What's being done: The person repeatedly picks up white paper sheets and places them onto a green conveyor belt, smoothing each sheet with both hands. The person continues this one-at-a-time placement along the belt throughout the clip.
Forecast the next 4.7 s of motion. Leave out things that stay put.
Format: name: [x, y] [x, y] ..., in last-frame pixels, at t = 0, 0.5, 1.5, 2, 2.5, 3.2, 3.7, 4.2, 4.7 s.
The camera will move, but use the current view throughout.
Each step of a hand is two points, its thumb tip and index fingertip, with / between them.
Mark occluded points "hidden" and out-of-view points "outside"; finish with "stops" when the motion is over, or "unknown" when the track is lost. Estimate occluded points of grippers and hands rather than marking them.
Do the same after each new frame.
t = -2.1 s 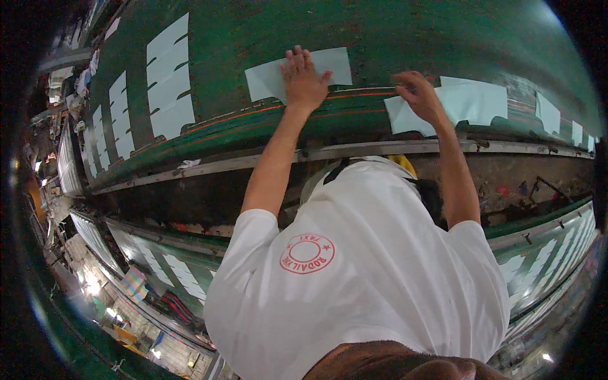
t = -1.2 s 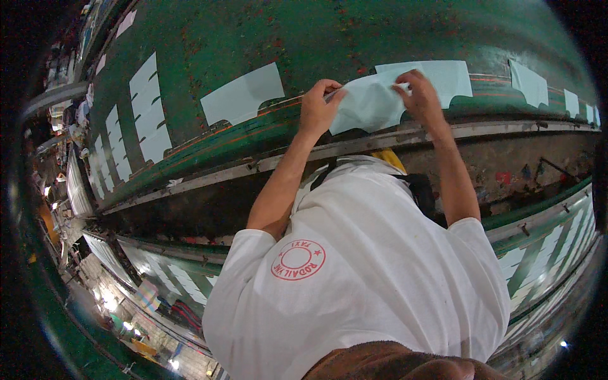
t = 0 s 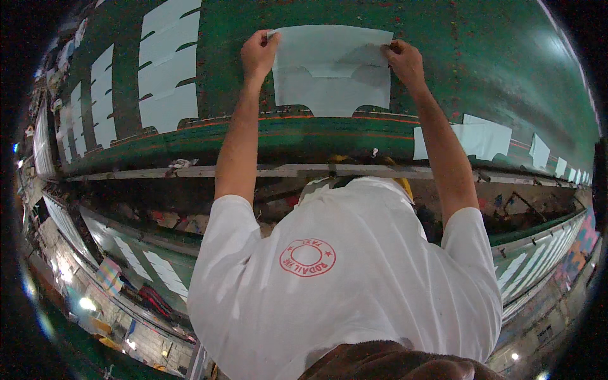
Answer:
pale white cut sheet: [454, 142] [454, 142] [446, 147] [439, 144] [428, 123] [432, 126] [419, 121] [417, 121] [441, 141]
left hand: [278, 35]/[272, 34] [288, 32]/[273, 21] [417, 149]/[421, 132] [411, 133]/[413, 129] [390, 89]/[394, 79] [402, 100]/[407, 96] [391, 97]/[397, 90] [390, 99]/[389, 96] [415, 135]/[419, 133]
right hand: [381, 47]/[386, 45] [383, 43]/[390, 43] [463, 123]/[462, 118] [449, 134]/[448, 127] [448, 120]/[449, 109] [452, 126]/[451, 118] [430, 121]/[427, 114] [429, 121]/[425, 113] [468, 130]/[460, 128]

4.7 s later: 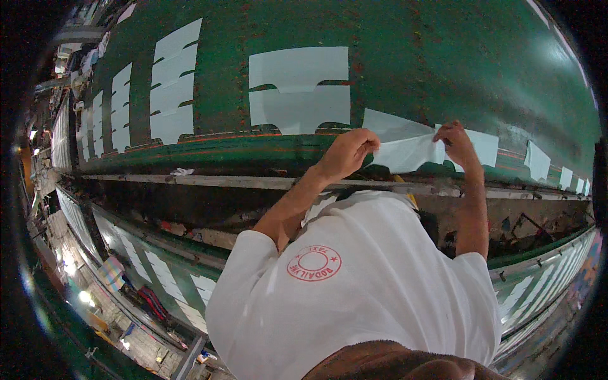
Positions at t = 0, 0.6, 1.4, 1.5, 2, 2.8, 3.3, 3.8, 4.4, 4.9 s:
pale white cut sheet: [407, 153] [318, 82] [289, 34] [289, 31] [296, 33] stops
pale white cut sheet: [391, 127] [391, 127] [391, 127] [391, 127] [391, 127] [399, 127] [390, 118] [327, 62] [296, 9] [298, 4]
left hand: [373, 147]/[376, 145] [280, 62]/[276, 51] [261, 43]/[259, 36] [260, 42]/[258, 34] [265, 39]/[255, 29] [386, 111]/[384, 98] [377, 88]/[385, 83] [271, 57]/[274, 52] [258, 18]/[258, 9] [264, 9]/[253, 1]
right hand: [447, 143]/[438, 141] [377, 70]/[370, 63] [351, 41]/[352, 24] [350, 40]/[350, 21] [349, 36]/[345, 18] [417, 92]/[419, 79] [390, 127]/[382, 124] [385, 73]/[376, 70] [346, 14]/[345, 1] [340, 11]/outside

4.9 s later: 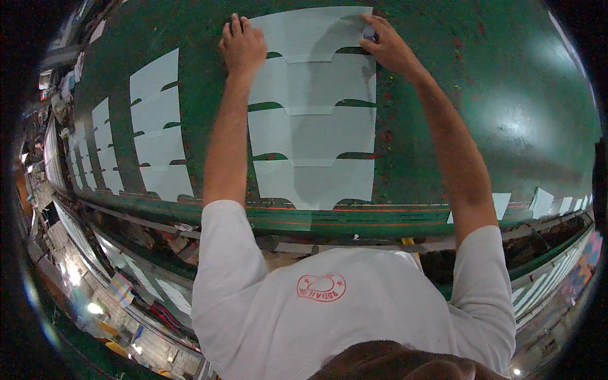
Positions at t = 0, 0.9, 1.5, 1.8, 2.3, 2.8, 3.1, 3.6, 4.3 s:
pale white cut sheet: [500, 204] [500, 204] [479, 208] [479, 208] [503, 213] [523, 221] stops
left hand: [259, 30]/[244, 17] [419, 166]/[418, 141] [448, 184]/[444, 174] [447, 189]/[443, 182] [475, 198]/[475, 190] [505, 205]/[503, 198] [501, 194]/[500, 192] stops
right hand: [361, 38]/[359, 13] [505, 185]/[513, 179] [490, 184]/[492, 177] [489, 188]/[490, 180] [508, 187]/[506, 189] [530, 198]/[528, 199] [529, 194]/[530, 195] [527, 190]/[528, 191] [532, 188]/[533, 190]

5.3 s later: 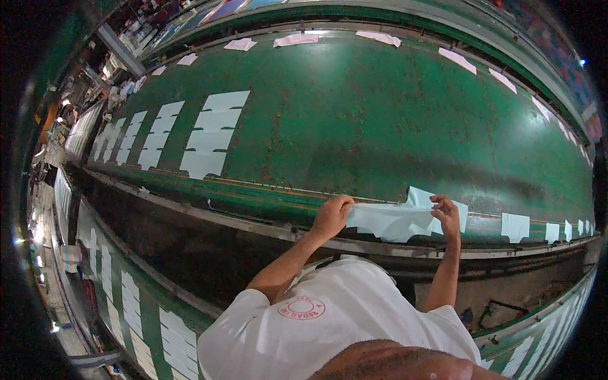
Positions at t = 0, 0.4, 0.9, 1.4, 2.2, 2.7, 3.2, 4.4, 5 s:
pale white cut sheet: [389, 218] [343, 180] [301, 163] [288, 162] [304, 175] [315, 177] stops
pale white cut sheet: hidden [382, 216] [382, 216] [382, 216] [382, 216] [382, 216] [394, 222] [376, 216] [312, 176]
left hand: [349, 205]/[350, 202] [304, 177]/[309, 174] [270, 161]/[270, 160] [267, 151]/[266, 147] [286, 170]/[287, 163] [312, 175]/[299, 155] [380, 212]/[379, 190] [359, 193]/[356, 192] [294, 164]/[291, 164]
right hand: [432, 212]/[434, 207] [406, 196]/[397, 186] [362, 170]/[362, 164] [349, 172]/[352, 157] [355, 187]/[356, 172] [356, 187]/[357, 174] [407, 207]/[408, 204] [366, 207]/[365, 205] [360, 202]/[347, 197]

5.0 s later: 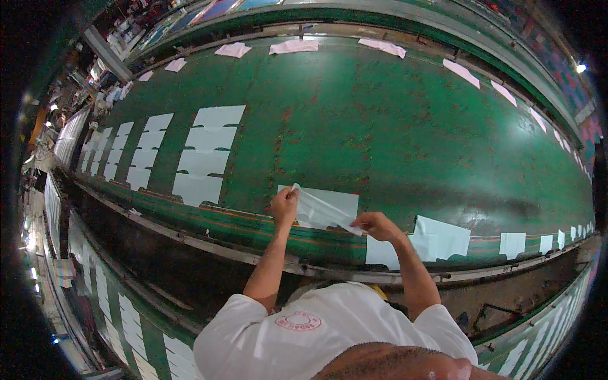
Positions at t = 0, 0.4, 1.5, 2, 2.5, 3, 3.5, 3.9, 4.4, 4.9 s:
pale white cut sheet: [321, 212] [313, 222] [322, 177] stops
pale white cut sheet: [382, 252] [382, 252] [382, 252] [382, 252] [394, 251] [393, 251] [353, 198] [325, 158] [326, 150] [321, 148]
left hand: [297, 191]/[294, 190] [280, 202]/[277, 204] [298, 170]/[288, 154] [383, 206]/[379, 180] [378, 260]/[378, 246] [379, 244]/[380, 242] [318, 185]/[315, 182] [292, 146]/[290, 141] [291, 143]/[291, 135] [359, 156]/[348, 136]
right hand: [366, 230]/[354, 226] [355, 225]/[352, 221] [368, 194]/[369, 179] [395, 227]/[395, 218] [421, 244]/[417, 237] [432, 245]/[422, 246] [402, 198]/[394, 193] [365, 168]/[364, 158] [361, 162]/[360, 149] [398, 201]/[400, 191]

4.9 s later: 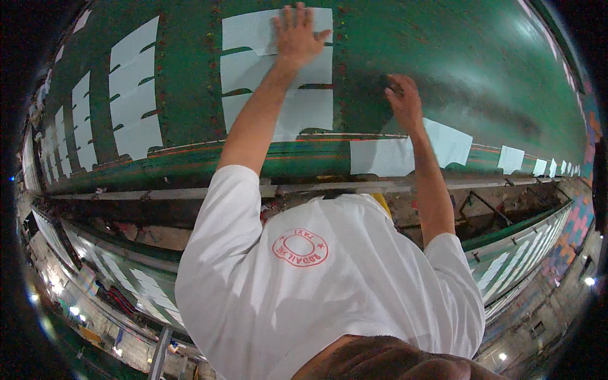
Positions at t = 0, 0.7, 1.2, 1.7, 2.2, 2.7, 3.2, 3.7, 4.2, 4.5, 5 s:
pale white cut sheet: [382, 157] [392, 151] [365, 152] [291, 51] outside outside outside stops
stack of pale white cut sheets: [447, 143] [447, 143] [447, 143] [447, 143] [447, 143] [447, 143] [447, 143] [434, 141] [440, 142] [441, 142] [435, 139]
left hand: [328, 31]/[309, 7] [396, 172]/[394, 154] [352, 132]/[350, 123] [237, 42]/[229, 43] [228, 2]/[223, 5] outside [404, 106]/[404, 80] [413, 134]/[414, 113] [408, 118]/[405, 109] [409, 118]/[405, 111] [402, 117]/[398, 110]
right hand: [387, 90]/[389, 76] [420, 145]/[420, 139] [375, 144]/[370, 147] [355, 56]/[345, 45] [327, 4]/outside [333, 9]/outside [446, 108]/[450, 101] [445, 137]/[447, 129] [450, 137]/[452, 126] [453, 134]/[457, 129] [451, 129]/[451, 131]

